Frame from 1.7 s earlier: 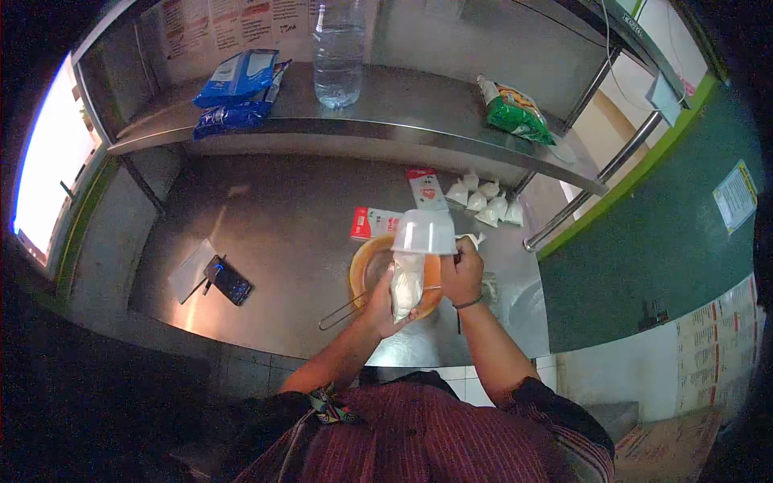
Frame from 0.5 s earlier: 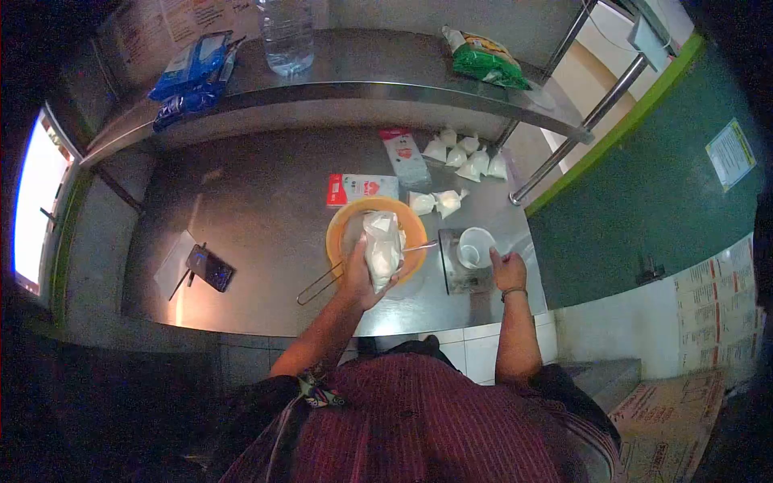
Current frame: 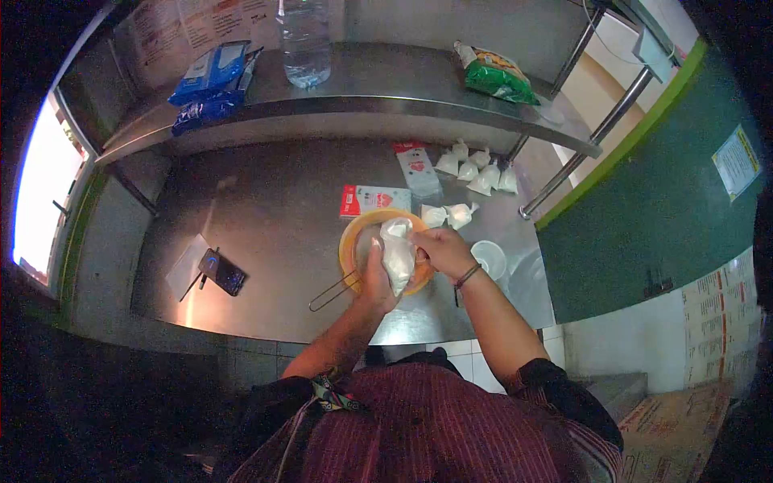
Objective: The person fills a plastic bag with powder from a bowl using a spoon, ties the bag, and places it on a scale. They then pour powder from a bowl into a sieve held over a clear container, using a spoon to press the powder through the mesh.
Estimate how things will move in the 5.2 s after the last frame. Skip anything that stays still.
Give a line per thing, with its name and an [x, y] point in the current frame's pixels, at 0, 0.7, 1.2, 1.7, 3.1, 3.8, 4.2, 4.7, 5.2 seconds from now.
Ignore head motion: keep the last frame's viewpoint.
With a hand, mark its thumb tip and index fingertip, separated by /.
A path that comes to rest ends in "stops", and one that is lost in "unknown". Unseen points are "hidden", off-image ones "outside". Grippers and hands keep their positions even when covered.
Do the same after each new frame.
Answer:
left hand: [371, 237]/[403, 232] [375, 217]/[406, 217] [400, 225]/[401, 219] [404, 232]/[395, 228] [384, 236]/[391, 210] [408, 234]/[404, 229] [395, 234]/[391, 232] [388, 229]/[387, 224] [387, 230]/[388, 225]
right hand: [410, 231]/[414, 250] [415, 231]/[418, 241] [417, 232]/[419, 234] [416, 239]/[418, 238] [416, 210]/[420, 208] [411, 209]/[408, 200] [409, 192]/[403, 189] [417, 159]/[421, 145] [405, 185]/[406, 172]

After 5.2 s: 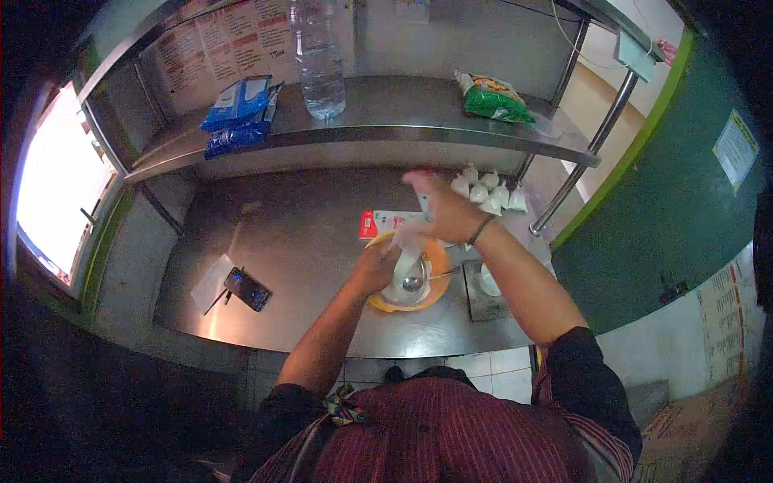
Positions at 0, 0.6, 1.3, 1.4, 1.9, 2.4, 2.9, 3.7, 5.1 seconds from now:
small plastic bag of white powder: [405, 260] [405, 255] [404, 254] [401, 251] [404, 242] [409, 254] [414, 270] [438, 247] [457, 273]
left hand: [400, 244]/[401, 241] [395, 244]/[398, 242] [408, 243]/[400, 227] [415, 236]/[401, 218] [412, 244]/[410, 238] [416, 246]/[416, 241] [412, 246]/[414, 241] [429, 239]/[428, 236] [450, 251]/[444, 236]
right hand: [413, 201]/[413, 190] [432, 190]/[431, 175] [399, 214]/[401, 213] [392, 220]/[395, 219] [397, 208]/[401, 214] [403, 223]/[413, 223] [403, 223]/[408, 225] [445, 200]/[448, 197] [441, 253]/[434, 248]

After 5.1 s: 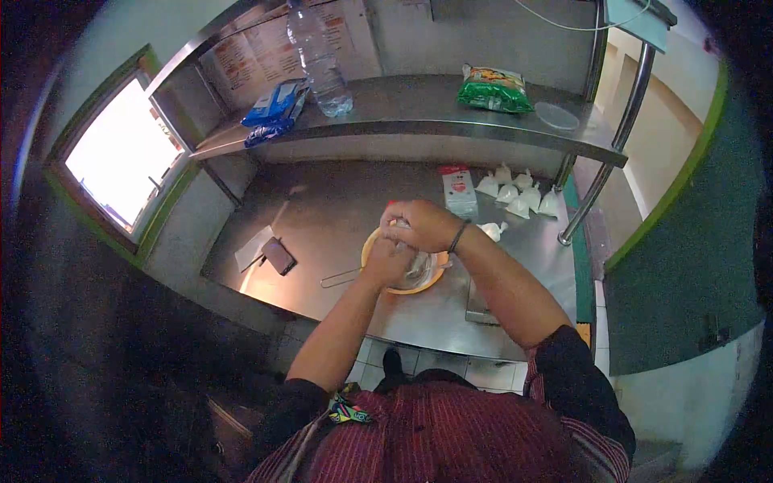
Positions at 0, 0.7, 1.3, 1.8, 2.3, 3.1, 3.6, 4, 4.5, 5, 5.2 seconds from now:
small plastic bag of white powder: [414, 258] [415, 253] [424, 246] [424, 239] [422, 257] [402, 253] [392, 243] [400, 246] [416, 264] [406, 283] [405, 288]
left hand: [415, 238]/[415, 223] [418, 220]/[421, 237] [408, 196]/[439, 213] [399, 205]/[429, 216] [395, 211]/[423, 225] [376, 223]/[401, 226] [370, 222]/[396, 224] [393, 229]/[403, 227] [416, 252]/[418, 246] [411, 273]/[416, 269] [414, 274]/[418, 272]
right hand: [385, 234]/[389, 230] [416, 205]/[413, 186] [440, 234]/[426, 222] [427, 261]/[425, 234] [419, 264]/[422, 242] [405, 260]/[400, 237] [393, 253]/[392, 230] [392, 232]/[401, 211] [412, 210]/[409, 217] [430, 258]/[422, 243] [441, 267]/[437, 260]

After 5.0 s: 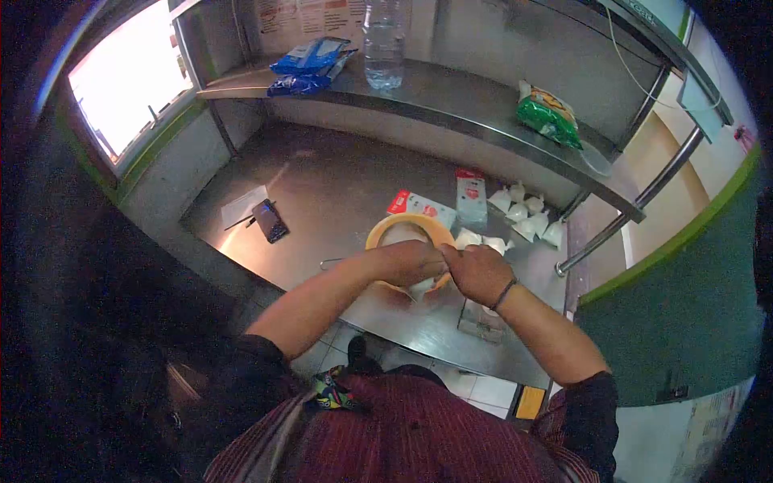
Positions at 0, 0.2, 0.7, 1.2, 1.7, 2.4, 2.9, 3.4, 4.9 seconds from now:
small plastic bag of white powder: [423, 286] [425, 292] [487, 329] [454, 247] [470, 280] [501, 294] [502, 341] [507, 342] [498, 368]
left hand: [430, 277]/[434, 273] [439, 281]/[441, 279] [503, 288]/[503, 278] [467, 226]/[459, 224] [471, 271]/[466, 266] [488, 307]/[486, 293] [500, 329]/[509, 319] [509, 323]/[515, 314] [516, 343]/[518, 330]
right hand: [454, 266]/[448, 248] [466, 279]/[462, 270] [508, 271]/[507, 258] [456, 243]/[452, 237] [481, 280]/[479, 272] [504, 314]/[504, 306] [510, 334]/[516, 321] [527, 328]/[529, 319] [518, 347]/[528, 334]

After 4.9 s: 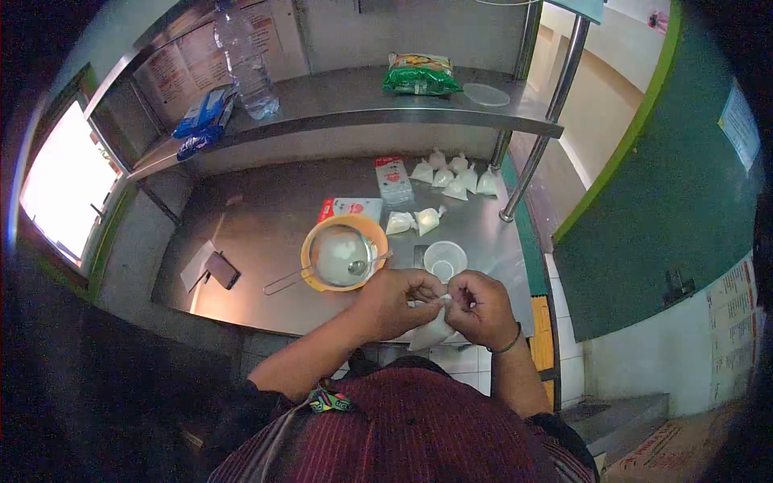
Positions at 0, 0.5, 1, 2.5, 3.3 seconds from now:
small plastic bag of white powder: [431, 332] [419, 338] [379, 327] [271, 318] [274, 329]
left hand: [438, 301]/[437, 288] [431, 315]/[427, 305] [386, 301]/[384, 291] [286, 290]/[289, 286] [294, 303]/[296, 297]
right hand: [446, 304]/[452, 288] [430, 315]/[438, 298] [394, 304]/[404, 295] [284, 289]/[290, 284] [290, 304]/[301, 305]

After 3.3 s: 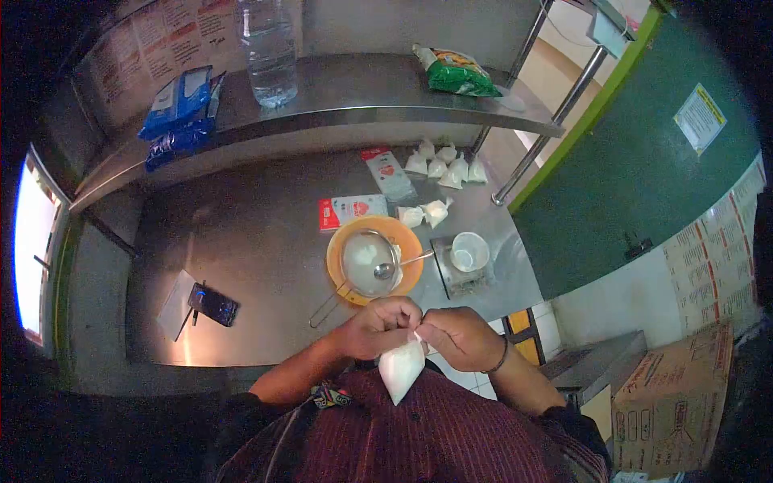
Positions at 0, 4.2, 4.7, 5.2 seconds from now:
small plastic bag of white powder: [401, 367] [405, 202] stops

